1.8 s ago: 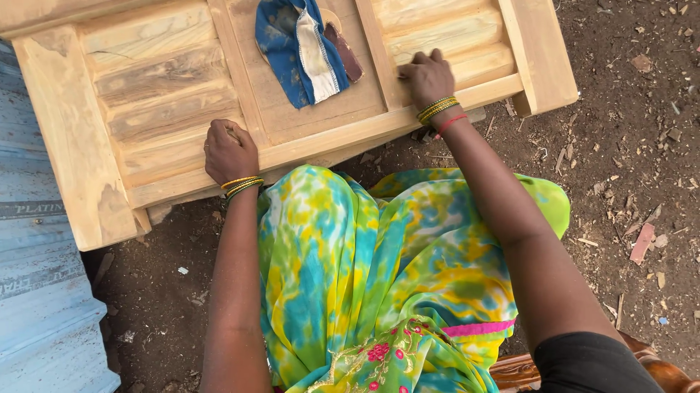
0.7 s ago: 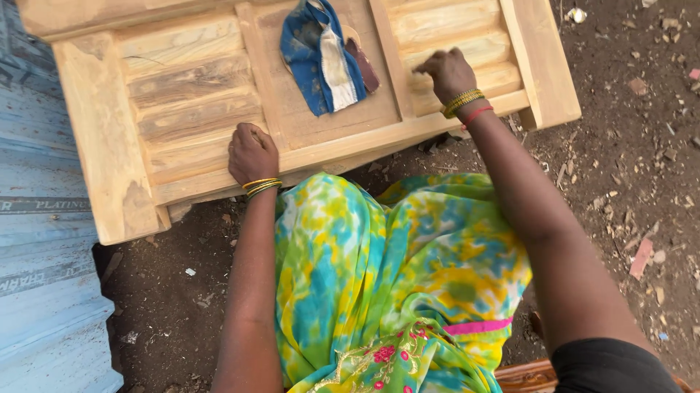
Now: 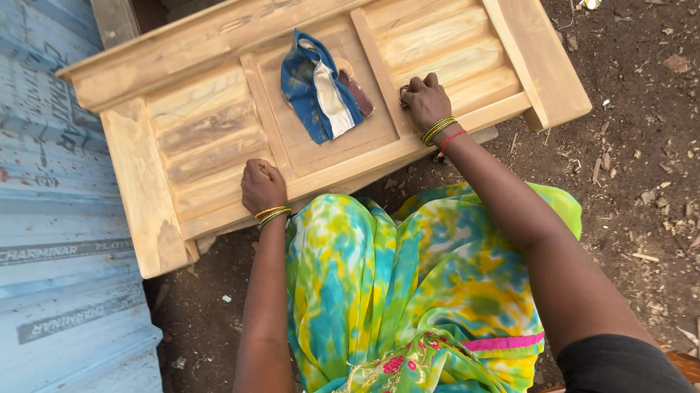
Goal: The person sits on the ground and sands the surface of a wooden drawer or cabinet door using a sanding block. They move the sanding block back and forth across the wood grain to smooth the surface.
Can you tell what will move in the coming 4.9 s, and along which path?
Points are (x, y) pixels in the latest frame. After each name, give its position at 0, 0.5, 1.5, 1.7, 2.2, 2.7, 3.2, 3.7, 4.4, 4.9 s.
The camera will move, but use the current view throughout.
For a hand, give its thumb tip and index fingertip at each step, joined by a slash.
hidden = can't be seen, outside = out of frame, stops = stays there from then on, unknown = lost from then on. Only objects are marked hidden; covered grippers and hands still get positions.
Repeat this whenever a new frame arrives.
small dark maroon sandpaper piece: (405, 96) (414, 87) (404, 122) (413, 120) (428, 135) (417, 133) (402, 136) (403, 135) (404, 136) (385, 133)
left hand: (265, 164)/(262, 166) (257, 236)/(244, 228) (306, 333)/(325, 293) outside/(346, 355) outside (359, 354)/(361, 343) outside outside (357, 362)/(342, 357) outside
right hand: (405, 101)/(401, 100) (429, 92)/(415, 92) (410, 121)/(408, 110) (420, 119)/(418, 110) (434, 134)/(437, 127) (422, 133)/(422, 124) (405, 134)/(406, 124) (409, 132)/(414, 128) (408, 132)/(407, 124) (393, 132)/(389, 126)

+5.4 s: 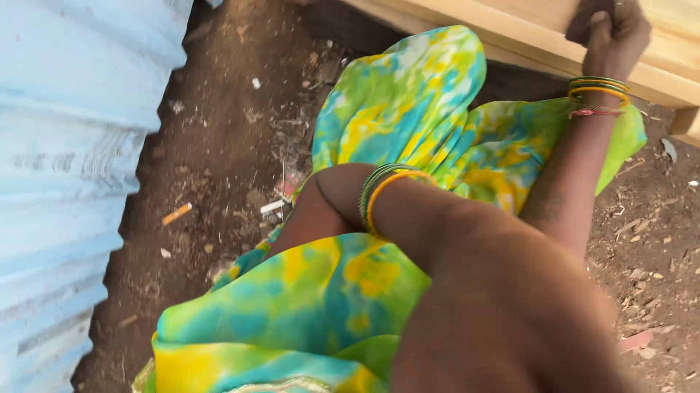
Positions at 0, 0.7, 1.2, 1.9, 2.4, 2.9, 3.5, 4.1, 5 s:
small dark maroon sandpaper piece: (585, 22) (589, 28) (583, 54) (568, 44) (609, 67) (694, 31) (611, 9) (618, 13) outside
left hand: (566, 310)/(564, 298) (614, 374)/(627, 366) outside (464, 371)/(511, 377) (435, 17)/(439, 6) outside outside outside outside
right hand: (596, 21)/(586, 19) (600, 33)/(600, 30) (604, 45)/(601, 41) (576, 47)/(578, 41) (615, 70)/(622, 60) (699, 34)/outside (626, 14)/(618, 10) (636, 21)/(625, 12) outside

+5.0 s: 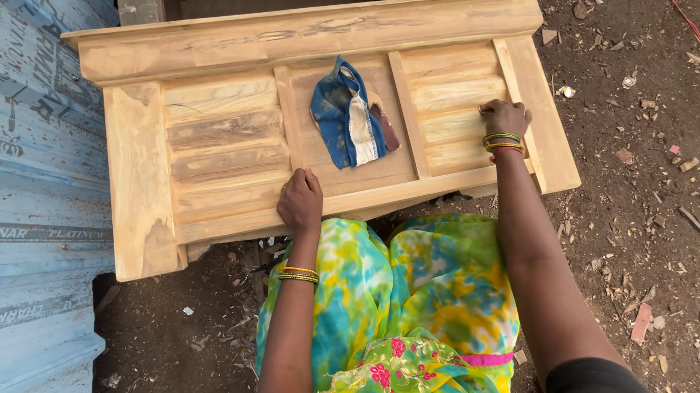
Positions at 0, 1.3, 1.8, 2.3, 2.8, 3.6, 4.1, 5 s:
small dark maroon sandpaper piece: (485, 111) (430, 121) (428, 117) (430, 115) (428, 111) (417, 109) (418, 105) (435, 95)
right hand: (479, 109)/(479, 108) (446, 118)/(436, 117) (443, 118)/(435, 116) (442, 116)/(434, 116) (436, 106)/(427, 104) (424, 111)/(421, 106) (424, 106)/(425, 102) (438, 92)/(437, 92)

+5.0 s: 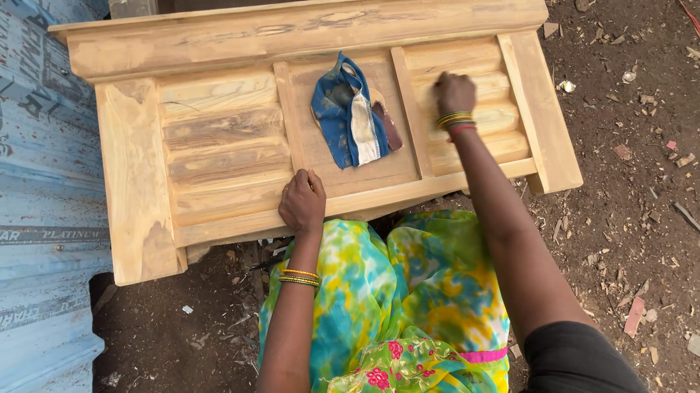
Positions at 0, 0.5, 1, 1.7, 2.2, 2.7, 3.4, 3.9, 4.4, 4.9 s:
small dark maroon sandpaper piece: (437, 85) (464, 83) hidden hidden hidden hidden (532, 168) (525, 133) (527, 166) (546, 154)
left hand: (310, 170)/(307, 181) (309, 174)/(308, 185) (311, 171)/(309, 184) (315, 173)/(312, 185) (318, 173)/(316, 189) (319, 173)/(317, 187) (315, 171)/(313, 184) (301, 155)/(299, 173) (308, 155)/(303, 171) (309, 153)/(305, 170)
right hand: (440, 82)/(439, 82) (463, 86)/(457, 84) (459, 85)/(454, 84) (438, 91)/(437, 88) (469, 89)/(473, 77) (466, 88)/(469, 79) (531, 166)/(532, 159) (531, 147)/(537, 132) (532, 182)/(531, 172) (538, 172)/(545, 154)

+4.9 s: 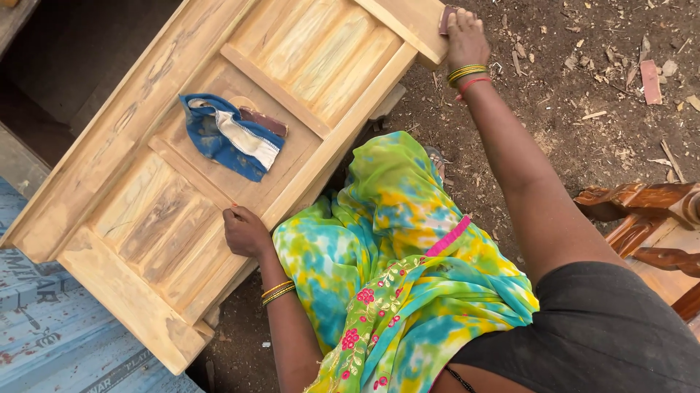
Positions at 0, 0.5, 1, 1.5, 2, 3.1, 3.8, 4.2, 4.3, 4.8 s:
small dark maroon sandpaper piece: (447, 21) (407, 40) (401, 48) (420, 51) (422, 50) (404, 44) (443, 35) (398, 8) (422, 16) outside
right hand: (453, 44)/(448, 22) (436, 42)/(431, 20) (408, 58)/(400, 36) (431, 66)/(416, 48) (431, 64)/(429, 55) (416, 59)/(411, 53) (458, 48)/(447, 43) (395, 31)/(404, 6) (411, 38)/(425, 7) (368, 1)/outside

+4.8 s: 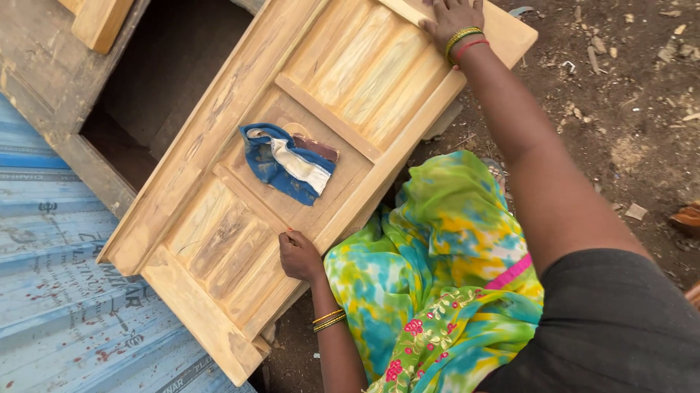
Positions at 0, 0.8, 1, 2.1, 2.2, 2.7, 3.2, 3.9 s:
small dark maroon sandpaper piece: (429, 2) (502, 26) (497, 23) (502, 30) (496, 25) (506, 34) (502, 29) outside
right hand: (423, 18)/outside (482, 57)/(508, 18) (472, 49)/(502, 8) (476, 58)/(511, 18) (473, 52)/(511, 16) (480, 58)/(516, 21) (477, 52)/(513, 13) (415, 26)/outside

